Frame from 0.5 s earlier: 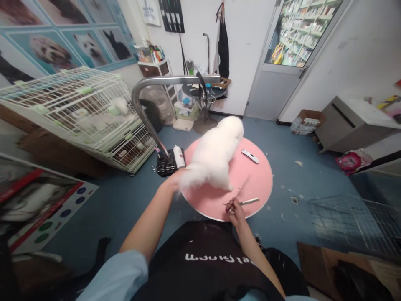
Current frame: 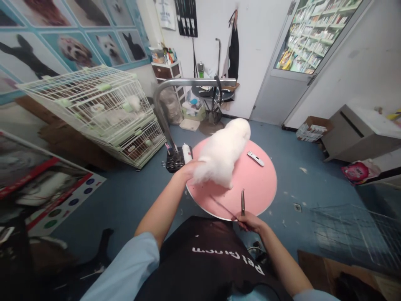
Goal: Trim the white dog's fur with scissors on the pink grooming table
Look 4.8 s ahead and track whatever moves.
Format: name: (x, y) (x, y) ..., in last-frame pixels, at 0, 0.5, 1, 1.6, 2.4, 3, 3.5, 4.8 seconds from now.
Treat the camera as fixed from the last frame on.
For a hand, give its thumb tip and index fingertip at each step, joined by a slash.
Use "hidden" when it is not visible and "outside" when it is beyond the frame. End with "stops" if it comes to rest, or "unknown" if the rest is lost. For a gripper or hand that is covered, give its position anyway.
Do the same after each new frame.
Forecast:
metal grooming scissors: (228, 211) (241, 201) (250, 194) (211, 164) (220, 190) (220, 190) (220, 192) (223, 184)
left hand: (204, 164)/(207, 163) (188, 169)/(190, 168) (213, 180)/(205, 172) (203, 171)/(202, 172) (206, 167)/(202, 170) (207, 169)/(204, 172) stops
right hand: (232, 211)/(231, 214) (246, 210)/(248, 212) (252, 197)/(256, 200) (255, 198)/(252, 203) (214, 199)/(216, 194) (213, 198)/(216, 194) (213, 198)/(216, 195) (220, 190)/(219, 184)

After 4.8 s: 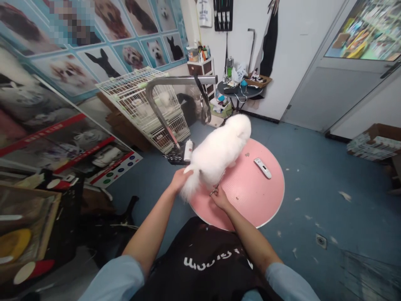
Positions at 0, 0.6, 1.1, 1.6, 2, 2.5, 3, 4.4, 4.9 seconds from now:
metal grooming scissors: (216, 188) (219, 178) (222, 176) (222, 177) (220, 180) (216, 187) (211, 195) (217, 187) (217, 179)
right hand: (210, 193)/(212, 187) (217, 186)/(218, 180) (221, 181)/(221, 179) (222, 184)/(221, 180) (219, 187)/(218, 184) (213, 194)/(214, 188) (205, 201)/(209, 198) (210, 197)/(213, 192) (218, 175)/(218, 174)

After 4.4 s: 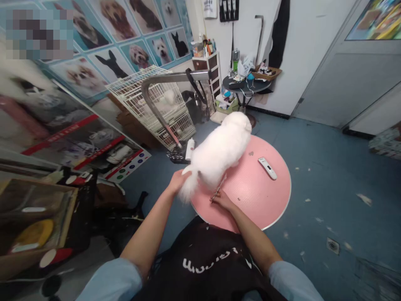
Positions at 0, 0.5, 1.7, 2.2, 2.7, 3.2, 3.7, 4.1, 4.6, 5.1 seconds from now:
metal grooming scissors: (219, 188) (217, 181) (228, 171) (234, 167) (234, 166) (234, 164) (240, 164) (237, 163) (239, 163) (242, 161)
right hand: (212, 198)/(214, 193) (219, 177)/(219, 175) (223, 175)/(226, 171) (228, 174)/(230, 171) unknown

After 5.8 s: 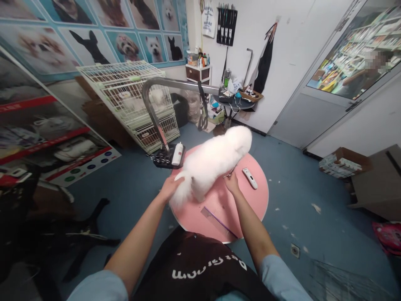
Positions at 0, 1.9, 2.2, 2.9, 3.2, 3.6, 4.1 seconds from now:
metal grooming scissors: (230, 173) (225, 175) (227, 172) (230, 169) (216, 190) (218, 178) (217, 171)
fluffy white dog: (214, 161) (214, 161) (213, 161) (213, 162) (214, 161) (211, 160) (202, 158)
left hand: (185, 179)/(185, 180) (185, 179)/(184, 181) (185, 179)/(184, 181) (184, 180)/(185, 181) (184, 181)/(183, 183) (179, 180)/(174, 183) (177, 179)/(170, 183)
right hand: (224, 176)/(227, 174) (219, 185)/(220, 182) (220, 183)/(221, 180) (221, 180)/(224, 178) (208, 196)/(212, 193) (212, 185)/(213, 182) (216, 181)/(216, 177)

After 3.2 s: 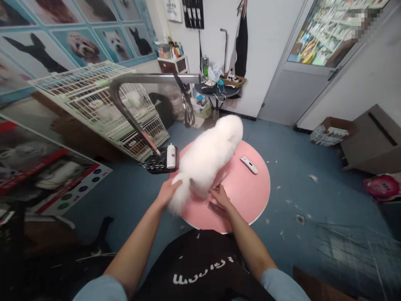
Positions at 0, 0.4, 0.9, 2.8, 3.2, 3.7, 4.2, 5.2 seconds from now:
metal grooming scissors: (219, 183) (217, 171) (216, 164) (250, 205) (216, 186) (222, 186) (229, 187) (219, 182)
purple metal grooming comb: (221, 210) (221, 210) (221, 210) (252, 196) (235, 179) (240, 182) (243, 193) (243, 193)
fluffy white dog: (210, 156) (206, 154) (197, 155) (216, 147) stops
left hand: (183, 182)/(183, 184) (178, 183)/(174, 186) (176, 182)/(170, 187) (186, 173)/(184, 174) (186, 173)/(182, 174) (188, 177)/(185, 180) (189, 175)/(187, 177) (185, 174)/(182, 175)
right hand: (212, 191)/(214, 186) (213, 179)/(214, 176) (216, 174)/(215, 171) (247, 209)/(243, 210) (214, 183)/(216, 186) (216, 184)/(219, 189) (219, 188)/(221, 191) (214, 191)/(214, 187)

